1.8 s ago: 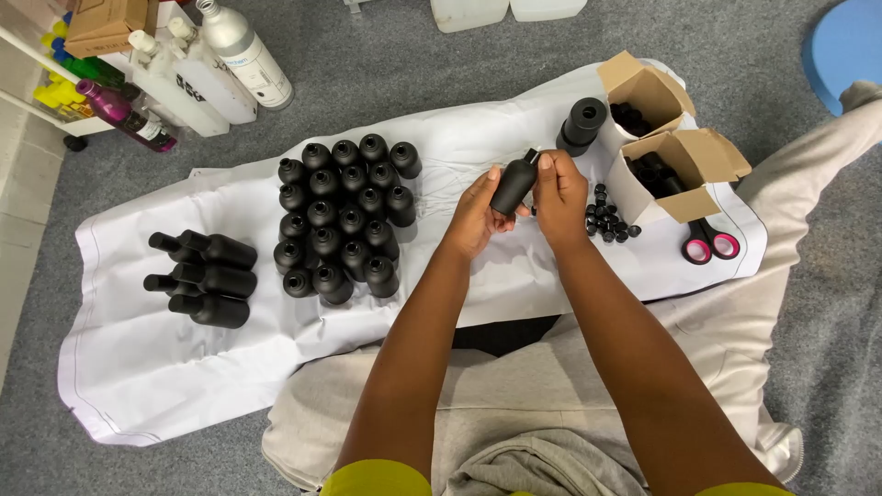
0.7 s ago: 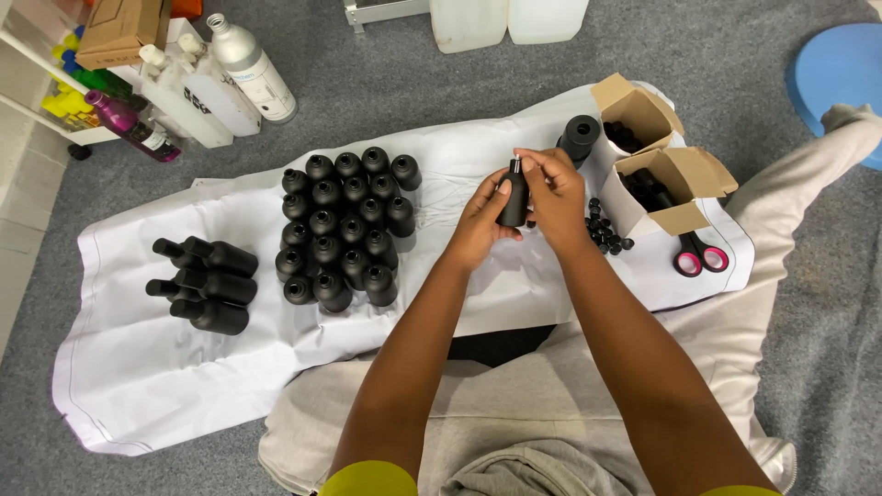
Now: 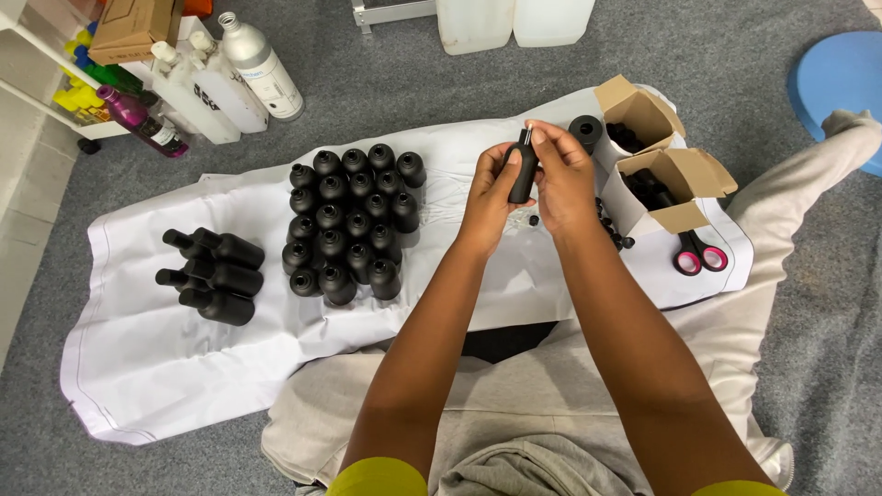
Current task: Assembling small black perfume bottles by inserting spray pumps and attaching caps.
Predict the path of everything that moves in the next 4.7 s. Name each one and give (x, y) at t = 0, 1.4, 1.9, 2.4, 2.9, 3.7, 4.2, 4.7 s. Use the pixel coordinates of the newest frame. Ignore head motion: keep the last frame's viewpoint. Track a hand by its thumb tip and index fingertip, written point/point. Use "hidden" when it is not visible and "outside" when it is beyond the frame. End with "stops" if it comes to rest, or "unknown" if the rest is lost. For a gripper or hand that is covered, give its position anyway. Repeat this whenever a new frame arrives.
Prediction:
small black perfume bottle: (521, 171) (502, 198) (504, 195) (500, 197) (500, 197) (511, 199) stops
left hand: (514, 151)/(517, 148) (518, 198)/(503, 171) (506, 192)/(500, 182) (518, 195)/(500, 184) (517, 194)/(502, 183) (504, 190)/(505, 181) (517, 195)/(504, 180) (508, 189)/(504, 178)
right hand: (536, 133)/(533, 123) (522, 172)/(517, 158) (522, 173)/(518, 158) (519, 176)/(516, 163) (522, 174)/(519, 160) (526, 174)/(522, 166) stops

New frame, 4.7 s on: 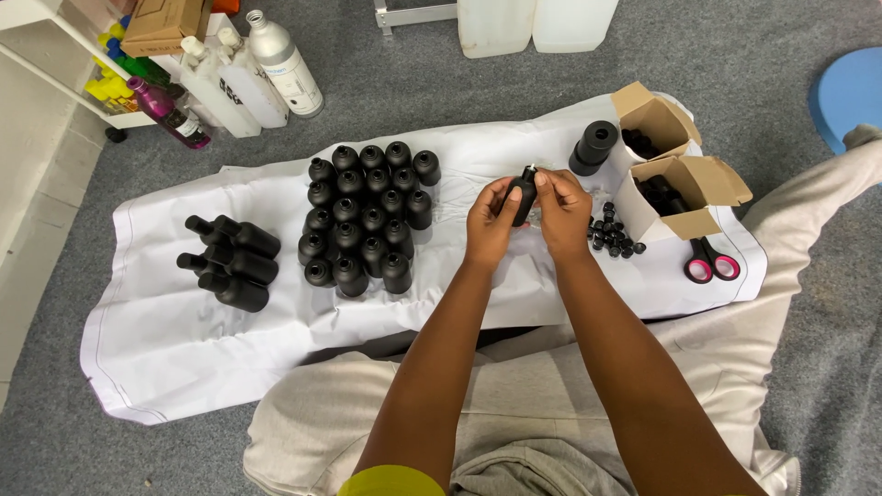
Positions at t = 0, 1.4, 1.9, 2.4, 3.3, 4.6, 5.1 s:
small black perfume bottle: (520, 197) (516, 201) (515, 203) (511, 199) (509, 199) (508, 200) (501, 199)
left hand: (520, 190)/(516, 179) (518, 190)/(518, 185) (506, 187)/(512, 187) (519, 191)/(515, 186) (527, 197)/(513, 184) (502, 187)/(516, 183) (499, 183)/(507, 178)
right hand: (537, 174)/(531, 170) (533, 174)/(526, 170) (532, 176)/(524, 173) (532, 176)/(522, 177) (530, 176)/(523, 202) (585, 136)/(581, 134) (550, 225)/(548, 215)

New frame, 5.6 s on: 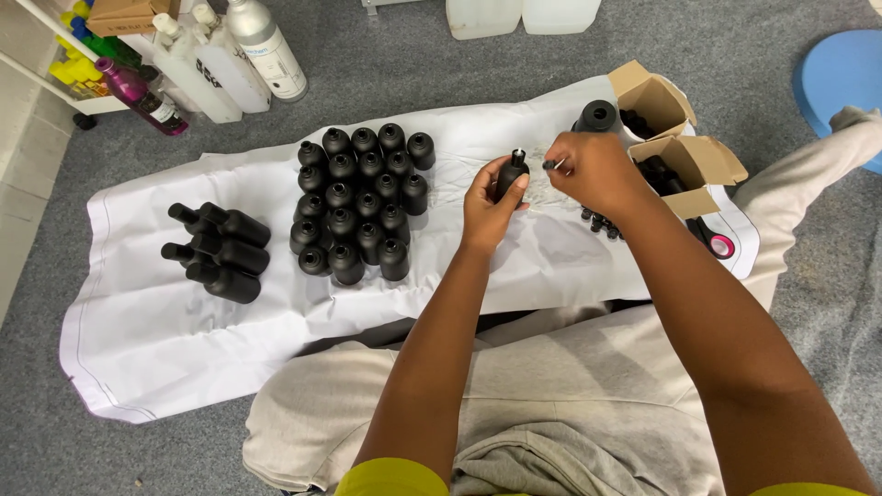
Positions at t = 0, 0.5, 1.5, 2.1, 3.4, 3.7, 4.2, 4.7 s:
small black perfume bottle: (510, 180) (511, 180) (536, 201) (532, 197) stops
small black collar ring: (549, 165) (550, 138) (557, 170) (542, 172) (533, 179) stops
left hand: (525, 177)/(511, 158) (514, 170)/(509, 159) (552, 215)/(533, 184) stops
right hand: (555, 178)/(555, 166) (557, 150)/(549, 134) (567, 179)/(560, 166) (553, 180)/(546, 170) (543, 179)/(534, 174) stops

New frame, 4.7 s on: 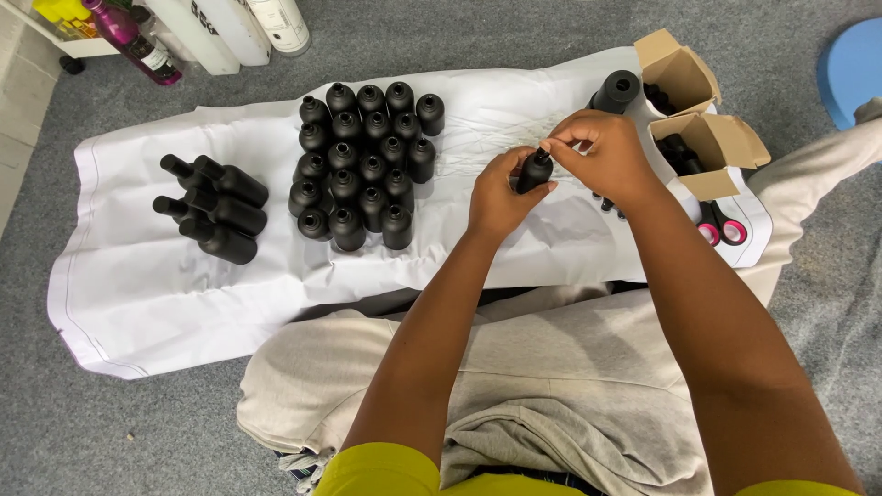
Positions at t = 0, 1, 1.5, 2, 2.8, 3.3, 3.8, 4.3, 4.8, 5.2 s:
right hand: (553, 143)/(548, 148) (545, 149)/(544, 149) stops

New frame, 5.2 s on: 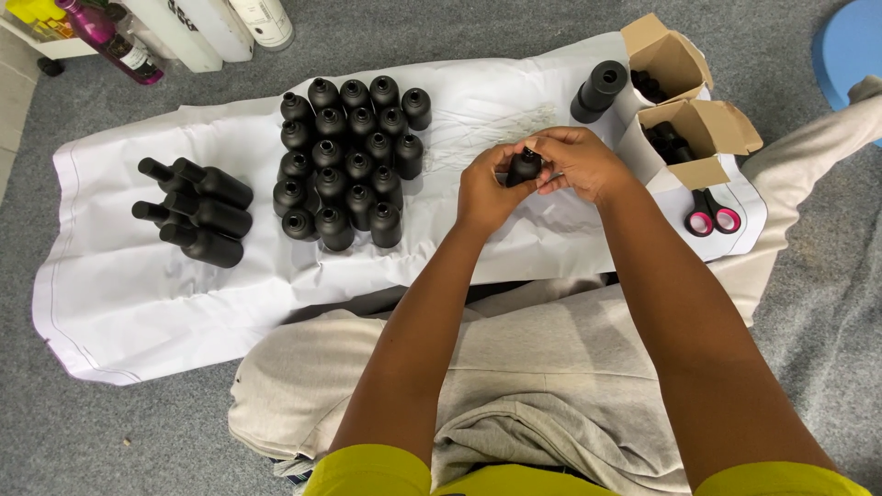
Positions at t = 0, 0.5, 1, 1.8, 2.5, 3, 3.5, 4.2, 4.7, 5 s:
right hand: (528, 142)/(524, 145) (528, 141)/(523, 142) (526, 140)/(523, 143) (528, 142)/(523, 145) (529, 142)/(523, 145) (535, 136)/(529, 155) (522, 139)/(527, 156) (528, 138)/(526, 152) (559, 117)/(542, 126) (575, 112)/(558, 109)

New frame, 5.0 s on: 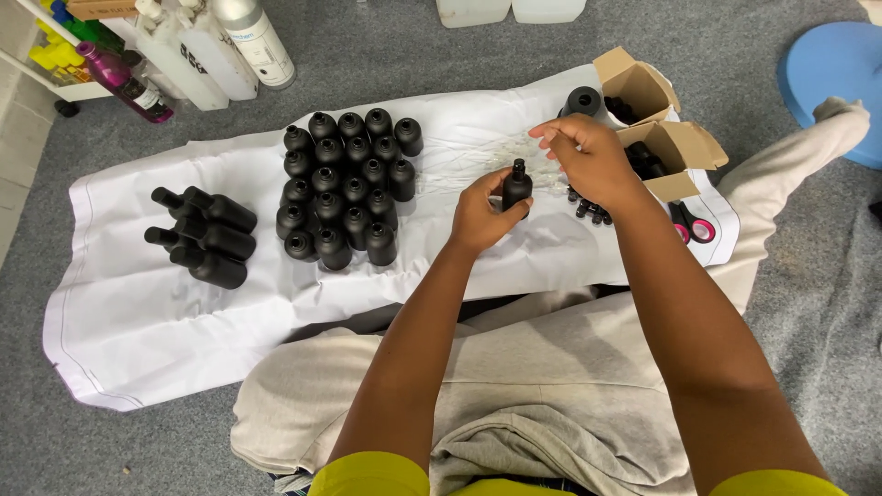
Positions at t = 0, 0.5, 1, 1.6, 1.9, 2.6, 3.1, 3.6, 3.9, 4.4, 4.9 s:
black bottle cap: hidden hidden hidden hidden hidden hidden hidden hidden hidden (648, 131) (541, 158)
left hand: (529, 202)/(517, 173) (526, 198)/(514, 172) (524, 195)/(505, 167) (531, 202)/(515, 179) (521, 187)/(510, 167) (467, 162)/(484, 156) (473, 164)/(489, 157) (481, 168)/(492, 161) (482, 172)/(491, 162) (482, 177)/(490, 166) (513, 183)/(493, 164)
right hand: (552, 137)/(537, 135) (518, 162)/(515, 153) (522, 153)/(523, 146) (527, 163)/(531, 157) (532, 173)/(533, 164) (526, 169)/(521, 159) (591, 141)/(583, 132) (683, 130)/(676, 128) (656, 158)/(649, 161) (637, 149)/(658, 122) (540, 172)/(528, 154)

